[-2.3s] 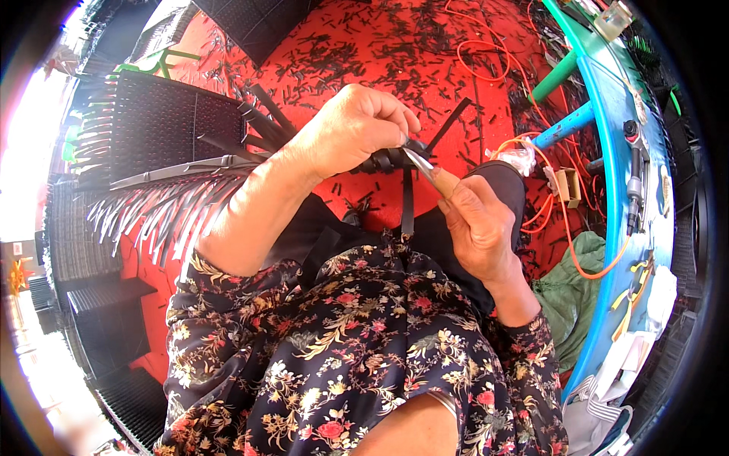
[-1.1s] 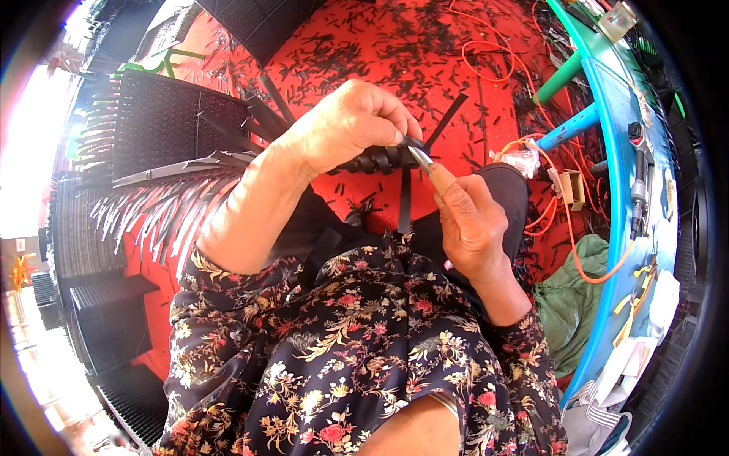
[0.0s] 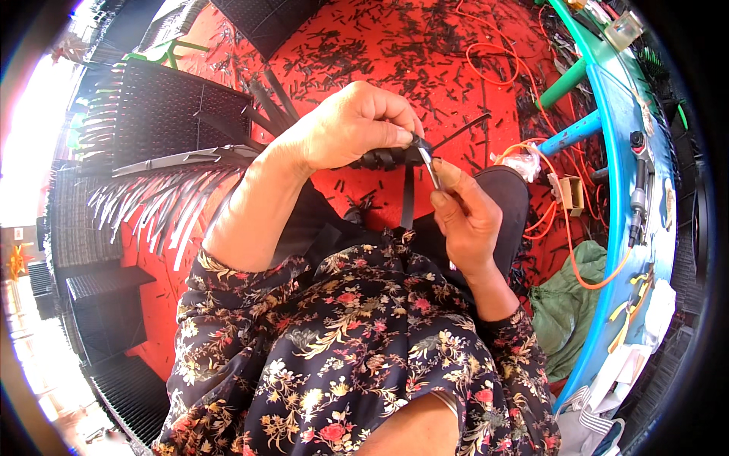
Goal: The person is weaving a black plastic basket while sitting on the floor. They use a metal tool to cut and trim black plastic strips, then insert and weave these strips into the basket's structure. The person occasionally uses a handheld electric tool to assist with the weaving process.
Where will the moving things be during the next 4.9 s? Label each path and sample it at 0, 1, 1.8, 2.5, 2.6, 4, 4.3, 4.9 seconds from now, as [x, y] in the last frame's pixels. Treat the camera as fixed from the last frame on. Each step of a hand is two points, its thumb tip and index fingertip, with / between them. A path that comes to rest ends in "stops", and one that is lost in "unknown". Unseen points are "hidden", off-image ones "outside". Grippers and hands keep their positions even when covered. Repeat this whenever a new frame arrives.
metal weaving blade with cloth tie: [435, 178] [455, 189] [466, 189] [455, 185] [454, 185] [437, 168] [416, 168] [450, 194]
left hand: [403, 142]/[397, 148] [405, 131]/[405, 130] [409, 137]/[406, 143] [410, 142]/[405, 145] [412, 140]/[407, 144] [407, 134]/[410, 131] [411, 133]/[410, 134] [390, 136]/[389, 139]
right hand: [436, 189]/[439, 153] [454, 201]/[455, 174] [457, 199]/[459, 168] [461, 204]/[455, 169] [462, 202]/[456, 168] [456, 197]/[442, 165] [437, 196]/[423, 164] [453, 207]/[453, 179]

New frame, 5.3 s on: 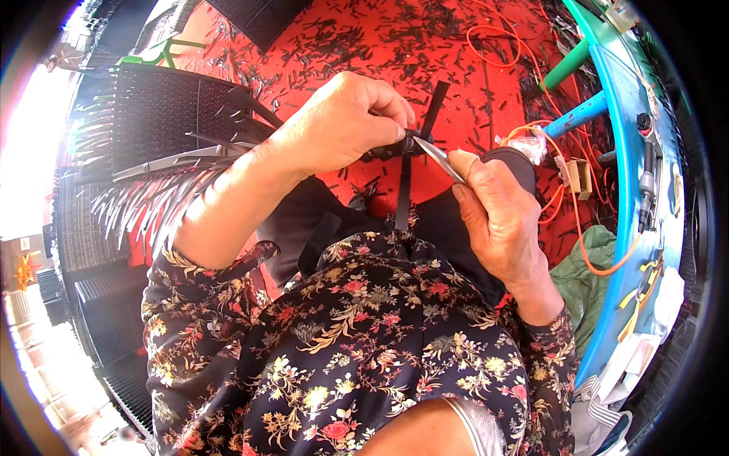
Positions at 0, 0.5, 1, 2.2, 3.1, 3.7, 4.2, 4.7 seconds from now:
black woven plastic panel: [376, 152] [369, 154] [367, 147] [358, 134] [365, 150] [367, 145] [372, 143] [380, 123]
metal weaving blade with cloth tie: [454, 174] [453, 168] [456, 168] [435, 149] [433, 128] [496, 156] [614, 176] hidden
left hand: [399, 135]/[394, 139] [407, 130]/[402, 139] [410, 120]/[405, 130] [398, 98]/[410, 102] [412, 117]/[423, 120] [394, 111]/[405, 116] [404, 111]/[414, 101] [393, 138]/[413, 84]
right hand: [461, 186]/[454, 156] [468, 184]/[459, 155] [467, 184]/[461, 153] [439, 162]/[440, 133] [438, 139]/[442, 112] [488, 150]/[485, 129] [607, 193]/[613, 176] [684, 233]/[693, 223]

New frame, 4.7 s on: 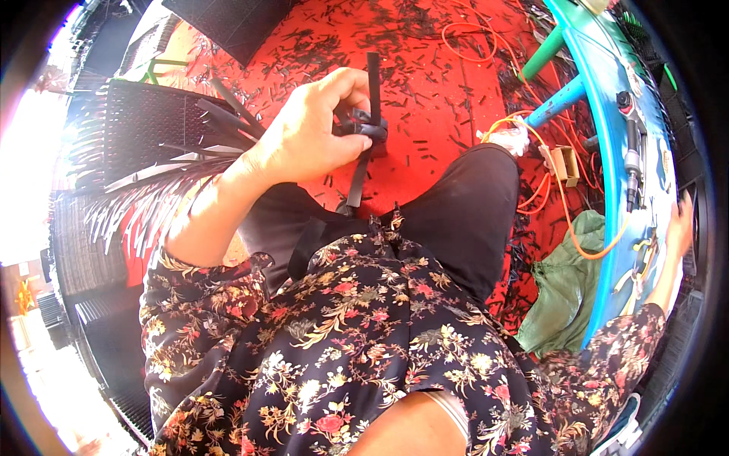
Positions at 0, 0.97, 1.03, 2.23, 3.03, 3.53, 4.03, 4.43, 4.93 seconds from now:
black woven plastic panel: [347, 129] [315, 116] [316, 111] [322, 96] [315, 102] stops
left hand: [361, 142]/[376, 89] [361, 52]/[373, 29] [360, 48]/[372, 27] [390, 33]/[403, 9] [372, 32]/[384, 9] [373, 35]/[395, 1] [367, 36]/[382, 24] [365, 31]/[381, 20] [364, 42]/[375, 35]
right hand: [673, 207]/[682, 196] [413, 72]/[406, 57] [414, 72]/[407, 58] [412, 31]/[404, 14] [421, 28]/[417, 15] [403, 30]/[392, 20] [403, 30]/[390, 24] [402, 38]/[393, 29] [397, 50]/[387, 33]

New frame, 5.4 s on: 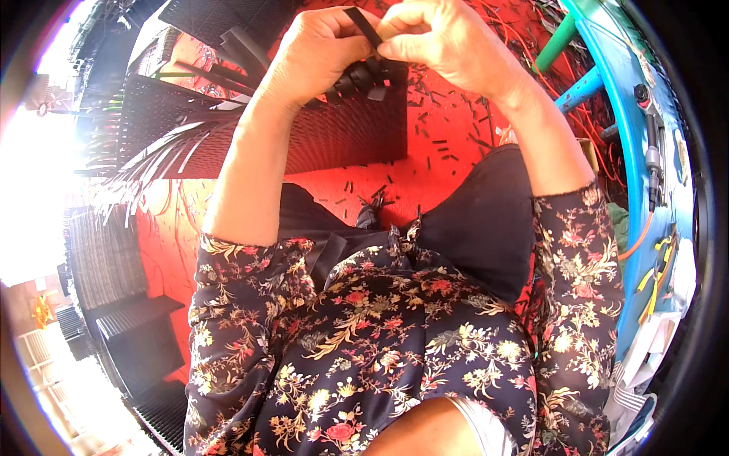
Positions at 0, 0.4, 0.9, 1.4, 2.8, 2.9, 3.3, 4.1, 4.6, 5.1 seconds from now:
black woven plastic panel: [328, 125] [332, 124] [320, 119] [324, 118] [368, 122] [369, 122] [360, 117] [352, 116] [336, 114] [325, 131]
left hand: [365, 51]/[382, 36] [378, 38]/[388, 31] [377, 36]/[387, 29] [384, 37]/[390, 32] [363, 113]/[340, 96] [359, 111]/[340, 96] [339, 103]/[335, 83] [321, 104]/[310, 93] [321, 117]/[311, 108] [344, 132]/[335, 128]
right hand: [387, 53]/[388, 44] [403, 65]/[399, 56] [399, 87]/[387, 72] [418, 61]/[407, 37] [351, 78]/[349, 83] [351, 80]/[348, 83] [342, 81]/[337, 82] [327, 92]/[324, 90] [351, 95]/[342, 89] [368, 134]/[359, 118]

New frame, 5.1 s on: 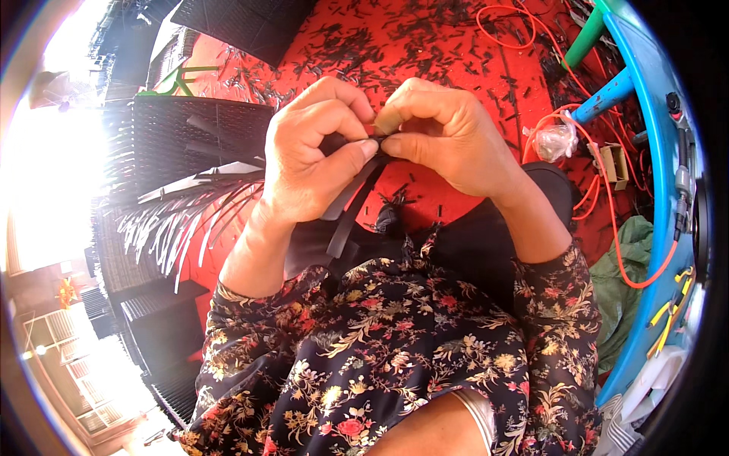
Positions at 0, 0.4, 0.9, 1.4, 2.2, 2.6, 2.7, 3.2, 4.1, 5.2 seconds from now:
black woven plastic panel: [347, 146] [375, 166] [294, 171] [294, 173] [296, 177] [298, 184] [299, 181] [297, 183] [298, 169] [282, 170]
left hand: [365, 146]/[356, 144] [391, 144]/[384, 142] [397, 152]/[386, 123] [390, 152]/[398, 140] [383, 151]/[386, 147] [398, 152]/[393, 149] [402, 150]/[397, 147] [400, 154]/[392, 150] [397, 141]/[384, 135] [389, 143]/[375, 137]
right hand: [389, 148]/[380, 134] [417, 150]/[410, 141] [429, 141]/[425, 131] [426, 145]/[422, 136] [429, 152]/[423, 135] [425, 155]/[424, 143] [424, 157]/[423, 141] [420, 163]/[429, 146] [425, 162]/[429, 131] [428, 156]/[433, 134]

